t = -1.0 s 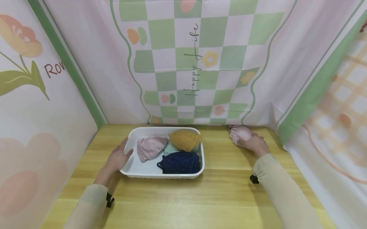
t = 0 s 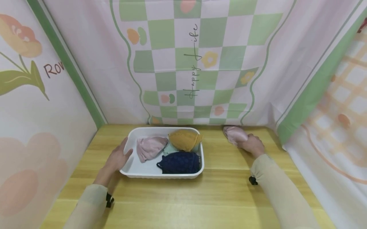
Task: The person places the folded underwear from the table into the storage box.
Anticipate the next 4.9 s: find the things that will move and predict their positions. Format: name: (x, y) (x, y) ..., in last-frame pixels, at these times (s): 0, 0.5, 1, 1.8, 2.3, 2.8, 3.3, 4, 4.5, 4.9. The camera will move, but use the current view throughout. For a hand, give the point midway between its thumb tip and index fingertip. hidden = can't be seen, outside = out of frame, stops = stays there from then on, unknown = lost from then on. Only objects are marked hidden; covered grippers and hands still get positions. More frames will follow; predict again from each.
folded pale pink satin underwear: (236, 135) (234, 136) (236, 135) (234, 135) (232, 132) (228, 128) (224, 125) (218, 122) (211, 121) (205, 121)
right hand: (250, 141) (248, 142) (247, 144) (245, 143) (243, 140) (239, 136) (236, 133) (230, 131) (224, 130) (218, 129)

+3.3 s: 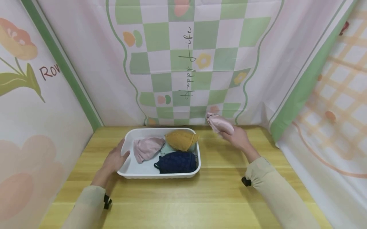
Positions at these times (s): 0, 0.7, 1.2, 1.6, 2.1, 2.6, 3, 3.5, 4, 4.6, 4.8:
folded pale pink satin underwear: (220, 124) (213, 121) (207, 121) (200, 121) (194, 122) (188, 123) (183, 122) (177, 123) (170, 124) (163, 124) (161, 125)
right hand: (231, 132) (225, 130) (219, 129) (214, 128) (207, 129) (201, 130) (195, 129) (190, 130) (184, 131) (179, 132) (178, 132)

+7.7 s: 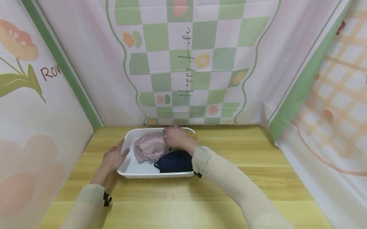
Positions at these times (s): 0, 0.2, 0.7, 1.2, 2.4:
left hand: (133, 142) (133, 142) (132, 142) (134, 141) (159, 156)
right hand: (171, 135) (171, 135) (175, 137) (178, 141) (190, 161)

